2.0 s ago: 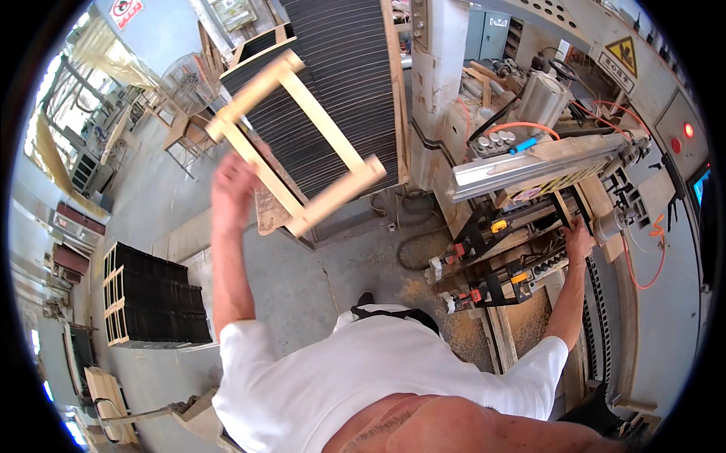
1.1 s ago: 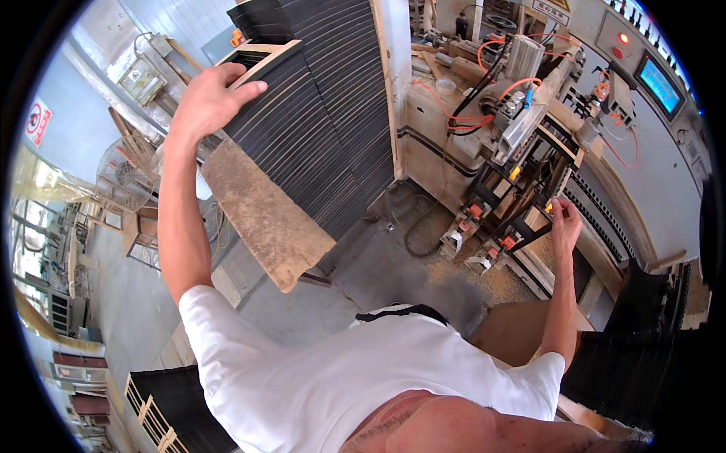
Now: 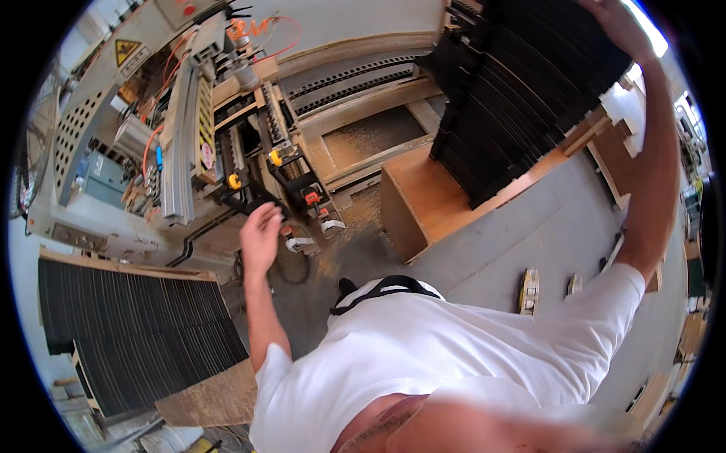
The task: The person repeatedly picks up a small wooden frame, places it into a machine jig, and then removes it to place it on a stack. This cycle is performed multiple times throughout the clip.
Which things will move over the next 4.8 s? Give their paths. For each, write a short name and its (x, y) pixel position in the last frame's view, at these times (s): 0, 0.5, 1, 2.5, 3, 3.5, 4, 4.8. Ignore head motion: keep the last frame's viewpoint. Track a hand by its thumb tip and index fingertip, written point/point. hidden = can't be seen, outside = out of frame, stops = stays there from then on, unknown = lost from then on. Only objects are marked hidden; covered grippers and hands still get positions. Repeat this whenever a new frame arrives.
small wooden frame: (238, 105) (238, 105) (238, 110) (258, 202) (262, 253) (271, 238) (266, 243) (106, 422)
small wooden frame: hidden outside (307, 72) (234, 110) (234, 111) (235, 111) (234, 110) (224, 118)
left hand: (275, 216)/(271, 205) (245, 143)/(251, 143) (230, 122)/(238, 126) (266, 235)/(262, 230) (268, 280)/(267, 275) (274, 260)/(275, 256) (271, 259)/(270, 256) outside/(109, 445)
right hand: outside outside (328, 97)/(321, 90) (249, 122)/(247, 119) (248, 122)/(245, 114) (247, 124)/(242, 118) (247, 122)/(241, 116) (229, 115)/(231, 111)

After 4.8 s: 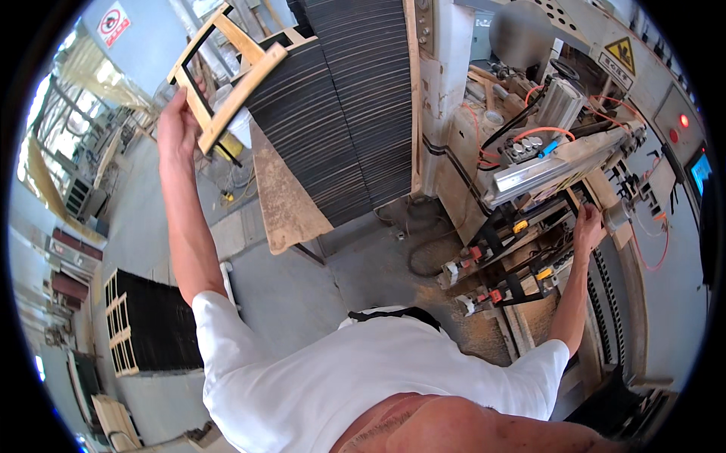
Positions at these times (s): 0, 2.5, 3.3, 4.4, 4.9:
small wooden frame: (225, 77) (297, 33) hidden hidden hidden
small wooden frame: (580, 202) (596, 231) (584, 210) (551, 245) (496, 252)
small wooden frame: hidden hidden (589, 341) (589, 218) (581, 207)
left hand: (182, 89)/(196, 80) (508, 308)/(511, 305) (578, 208)/(572, 215) (510, 252)/(515, 248) (447, 266)/(452, 261)

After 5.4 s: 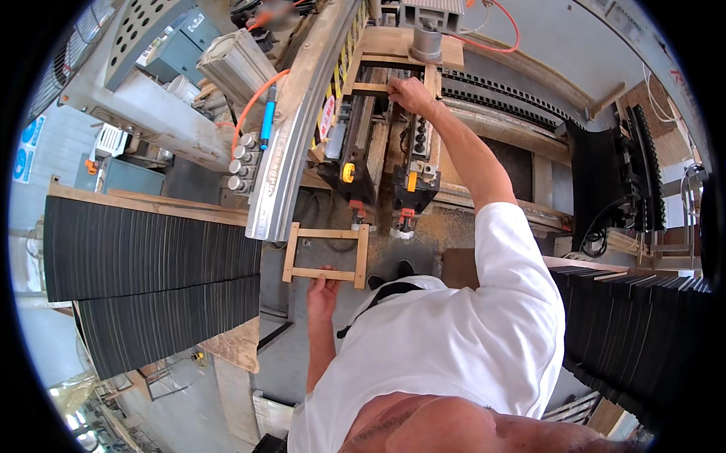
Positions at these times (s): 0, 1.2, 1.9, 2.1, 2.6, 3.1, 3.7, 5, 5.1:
small wooden frame: (326, 254) (286, 289) (79, 348) (77, 316) (76, 334) hidden hidden hidden hidden
small wooden frame: (390, 77) (385, 76) (391, 77) (391, 77) (391, 77) (391, 77) (391, 77) (396, 133) (394, 132)
left hand: (322, 275)/(322, 267) (291, 310)/(284, 298) (82, 375)/(80, 363) (73, 336)/(82, 333) (87, 336)/(80, 332) (71, 332)/(55, 324) (391, 211)/(394, 203) (386, 148)/(390, 139) (385, 147)/(388, 138)
right hand: (391, 97)/(395, 92) (388, 97)/(391, 91) (363, 126)/(364, 118) (371, 184)/(372, 176) (454, 218)/(456, 211) (602, 318)/(616, 305) unknown

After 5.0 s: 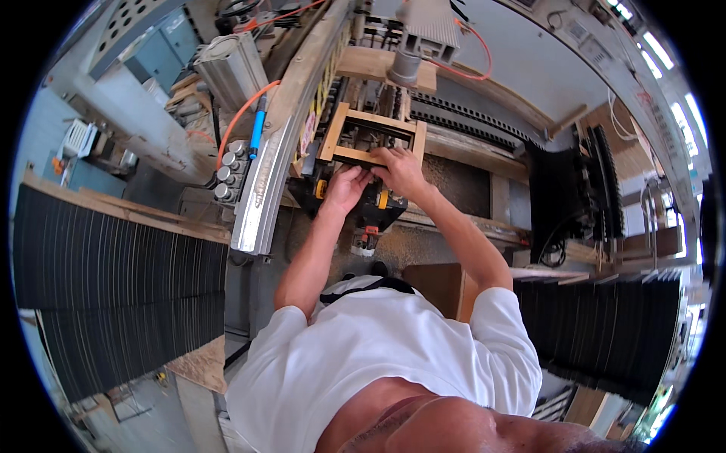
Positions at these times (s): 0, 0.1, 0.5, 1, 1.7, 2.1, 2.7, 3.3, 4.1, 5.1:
small wooden frame: (370, 152) (367, 150) (362, 184) (332, 247) (304, 275) (323, 267) (210, 359) hidden hidden hidden
small wooden frame: (373, 137) (372, 138) (369, 103) (357, 98) (362, 96) (359, 93) (355, 93) (364, 92) stops
left hand: (358, 166)/(361, 157) (357, 165)/(359, 156) (345, 207)/(343, 195) (321, 277)/(316, 264) (300, 294)/(299, 286) (321, 282)/(321, 276) (220, 383)/(205, 371) unknown
right hand: (378, 168)/(377, 155) (379, 170)/(378, 156) (377, 123)/(374, 113) (363, 118)/(362, 107) (362, 118)/(362, 103) (362, 117)/(359, 101) (364, 114)/(360, 99) (348, 145)/(350, 132) (400, 240)/(399, 233) (667, 350)/(673, 342)

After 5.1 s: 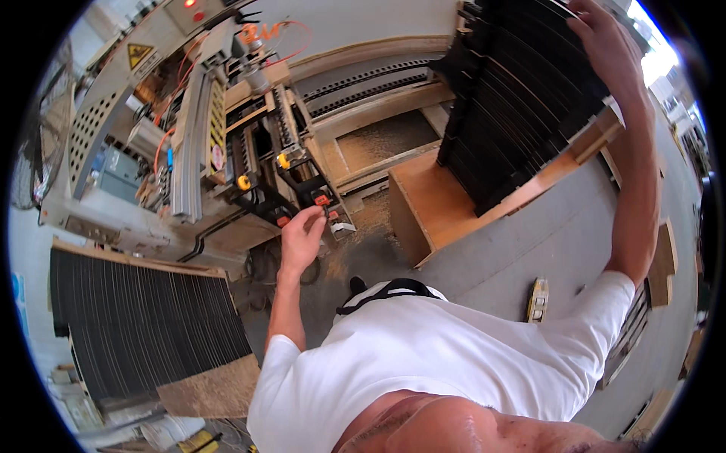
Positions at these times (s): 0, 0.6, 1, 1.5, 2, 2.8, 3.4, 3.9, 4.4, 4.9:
small wooden frame: (250, 110) (250, 110) (251, 115) (258, 139) (262, 161) (263, 247) (276, 255) (277, 249) (188, 294) (85, 399)
small wooden frame: hidden (345, 48) (300, 93) (250, 124) (245, 115) (244, 112) (247, 114) (243, 115) (239, 117) (229, 123)
left hand: (320, 219)/(318, 211) (254, 146)/(261, 150) (240, 127)/(248, 131) (260, 155)/(260, 150) (257, 182)/(260, 177) (266, 276)/(268, 271) (274, 278)/(277, 276) (282, 266)/(281, 265) (201, 327)/(194, 326) (94, 434)/(93, 430)
right hand: (571, 19)/(573, 10) (399, 100)/(379, 83) (329, 121)/(317, 114) (270, 142)/(260, 137) (262, 128)/(251, 124) (256, 125)/(245, 120) (255, 128)/(246, 121) (255, 127)/(246, 120) (256, 124)/(243, 119) (227, 140)/(222, 132)

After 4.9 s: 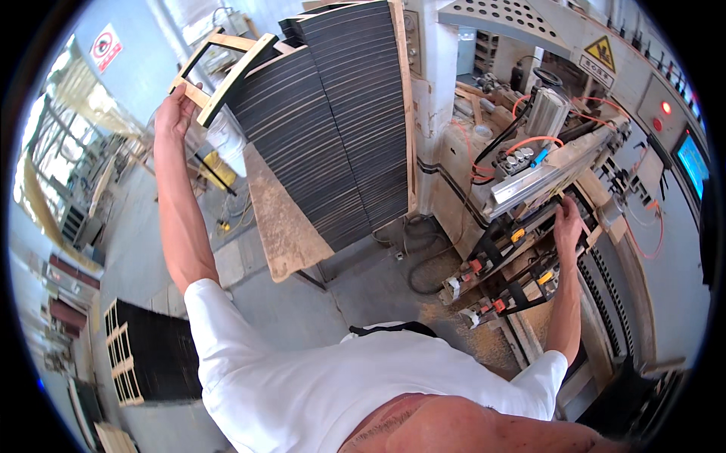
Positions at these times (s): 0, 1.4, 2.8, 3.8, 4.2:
small wooden frame: (576, 207) (607, 292) (579, 215) (553, 246) (494, 257)
small wooden frame: hidden hidden (614, 310) (578, 215) (579, 211)
left hand: (183, 85)/(190, 82) (281, 57)/(277, 36) (567, 214)/(564, 219) (516, 255)/(519, 252) (444, 274)/(449, 271)

